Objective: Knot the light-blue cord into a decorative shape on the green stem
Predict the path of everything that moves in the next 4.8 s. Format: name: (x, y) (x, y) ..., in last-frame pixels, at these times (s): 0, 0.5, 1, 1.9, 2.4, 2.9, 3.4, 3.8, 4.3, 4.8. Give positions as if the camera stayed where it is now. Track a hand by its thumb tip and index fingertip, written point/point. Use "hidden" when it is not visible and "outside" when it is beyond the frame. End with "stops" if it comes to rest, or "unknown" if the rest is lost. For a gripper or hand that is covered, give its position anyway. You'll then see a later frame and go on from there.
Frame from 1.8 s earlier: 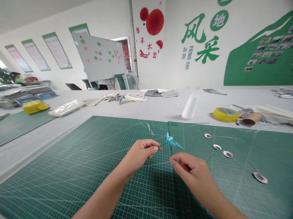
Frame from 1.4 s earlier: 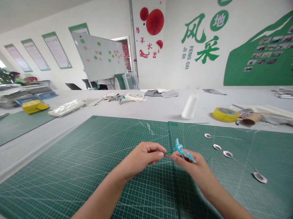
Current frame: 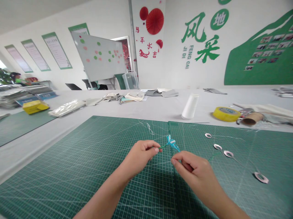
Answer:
light-blue cord ornament on green stem: (171, 142) (171, 141) (181, 153) (173, 154) (172, 142) (176, 144) (188, 189) (172, 154) (171, 142) (184, 156)
left hand: (159, 150)/(163, 151) (160, 149)/(162, 150) (166, 158)/(170, 162) (160, 158)/(165, 164) (160, 151)/(164, 153) (163, 153)/(167, 155) (166, 183)/(173, 191) (158, 159)/(163, 166) (158, 148)/(162, 151) (167, 160)/(173, 165)
right hand: (174, 160)/(174, 169) (173, 158)/(172, 166) (172, 158)/(174, 167) (174, 160)/(172, 165) (175, 157)/(170, 160) (173, 155)/(173, 163) (172, 165)/(177, 173) (174, 160)/(171, 164) (171, 158)/(170, 165) (172, 156)/(173, 163)

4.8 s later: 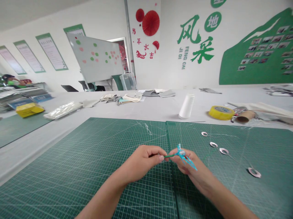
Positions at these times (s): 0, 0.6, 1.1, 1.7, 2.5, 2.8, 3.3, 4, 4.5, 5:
light-blue cord ornament on green stem: (180, 154) (181, 175) (169, 145) (167, 140) (185, 166) (188, 190) (169, 150) (168, 141) (187, 175) (172, 163)
left hand: (164, 158)/(170, 163) (164, 169)/(168, 179) (156, 150)/(161, 155) (155, 146)/(160, 149) (166, 166)/(173, 173) (165, 182)/(174, 190) (156, 154)/(161, 160) (155, 147)/(160, 151) (165, 173)/(173, 182) (157, 161)/(160, 171)
right hand: (169, 155)/(170, 161) (174, 157)/(177, 164) (172, 158)/(171, 164) (170, 155)/(171, 163) (169, 158)/(171, 166) (171, 163)/(176, 169) (172, 156)/(172, 163) (168, 156)/(170, 164) (169, 158)/(171, 165) (171, 156)/(172, 163)

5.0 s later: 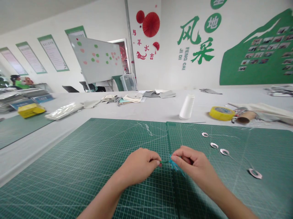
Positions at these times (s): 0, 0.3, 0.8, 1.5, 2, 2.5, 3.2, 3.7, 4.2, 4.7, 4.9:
light-blue cord ornament on green stem: (173, 163) (169, 145) (169, 141) (174, 144) (185, 167) (187, 178) (168, 145) (169, 140) (185, 170) (181, 180) (173, 169)
left hand: (158, 161)/(161, 171) (156, 150)/(159, 157) (157, 148)/(162, 147) (161, 151)/(167, 154) (166, 166)/(175, 175) (164, 175)/(177, 182) (155, 152)/(163, 155) (160, 149)/(164, 151) (165, 172)/(176, 179) (159, 177)/(171, 188) (156, 168)/(166, 177)
right hand: (172, 156)/(172, 164) (170, 161)/(169, 168) (172, 158)/(170, 164) (171, 155)/(171, 162) (169, 156)/(171, 163) (172, 159)/(174, 166) (171, 161)/(169, 166) (171, 153)/(172, 163) (169, 158)/(171, 165) (170, 163)/(176, 170) (171, 159)/(173, 168)

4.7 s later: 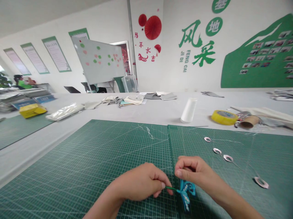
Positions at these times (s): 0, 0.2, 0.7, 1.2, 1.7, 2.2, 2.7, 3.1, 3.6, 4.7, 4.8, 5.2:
light-blue cord ornament on green stem: (185, 191) (176, 178) (170, 150) (174, 150) (187, 180) (181, 190) (170, 153) (169, 148) (184, 176) (171, 162) (170, 158) (170, 148)
left hand: (161, 187)/(174, 198) (158, 176)/(168, 186) (158, 159)/(164, 165) (162, 160)/(168, 162) (167, 181)/(178, 191) (159, 185)/(170, 197) (156, 161)/(162, 169) (158, 157)/(161, 159) (165, 177)/(170, 184) (154, 166)/(157, 177) (154, 163)/(155, 173) (157, 159)/(160, 161)
right hand: (173, 171)/(179, 179) (174, 167)/(176, 176) (174, 168)/(172, 174) (172, 162)/(173, 171) (172, 168)/(175, 175) (173, 167)/(181, 177) (174, 169)/(174, 177) (174, 166)/(175, 175) (171, 166)/(174, 173) (174, 168)/(173, 176) (174, 170)/(172, 178) (172, 166)/(173, 174)

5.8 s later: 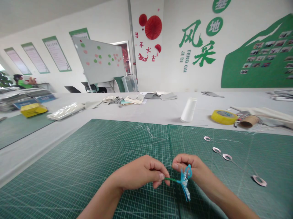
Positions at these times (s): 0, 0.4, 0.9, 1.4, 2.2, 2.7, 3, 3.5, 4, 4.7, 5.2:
light-blue cord ornament on green stem: (185, 181) (180, 186) (171, 159) (170, 145) (185, 189) (177, 181) (172, 163) (168, 148) (178, 157) (182, 186) (175, 175)
left hand: (164, 179)/(171, 187) (160, 181)/(167, 191) (155, 162)/(156, 173) (158, 156)/(162, 157) (163, 183)/(171, 192) (158, 176)/(164, 187) (156, 166)/(159, 176) (155, 156)/(154, 165) (163, 162)/(168, 167) (162, 182)/(169, 192) (158, 173)/(163, 184)
right hand: (171, 165)/(176, 172) (173, 165)/(179, 173) (173, 167)/(174, 176) (172, 164)/(174, 173) (172, 165)/(178, 172) (173, 165)/(178, 174) (173, 163)/(175, 172) (172, 165)/(174, 175) (172, 163)/(175, 172) (174, 161)/(174, 168) (176, 160)/(177, 169)

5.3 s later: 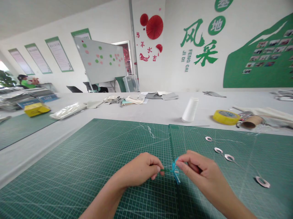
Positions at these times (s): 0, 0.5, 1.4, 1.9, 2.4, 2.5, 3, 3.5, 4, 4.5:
light-blue cord ornament on green stem: (175, 170) (171, 148) (184, 189) (173, 161) (171, 147) (172, 146) (182, 160) (190, 196) (179, 179) (171, 146)
left hand: (159, 169)/(163, 179) (159, 156)/(161, 159) (163, 183)/(171, 194) (157, 164)/(160, 173) (159, 155)/(161, 159) (160, 155)/(163, 158) (167, 164)/(171, 170) (167, 187)/(176, 199) (160, 173)/(167, 184) (159, 155)/(160, 162)
right hand: (177, 162)/(178, 170) (176, 167)/(178, 177) (175, 164)/(178, 171) (176, 165)/(177, 174) (175, 164)/(177, 173) (175, 163)/(179, 172) (174, 164)/(177, 172) (172, 172)/(176, 178) (174, 166)/(176, 175) (174, 165)/(175, 175)

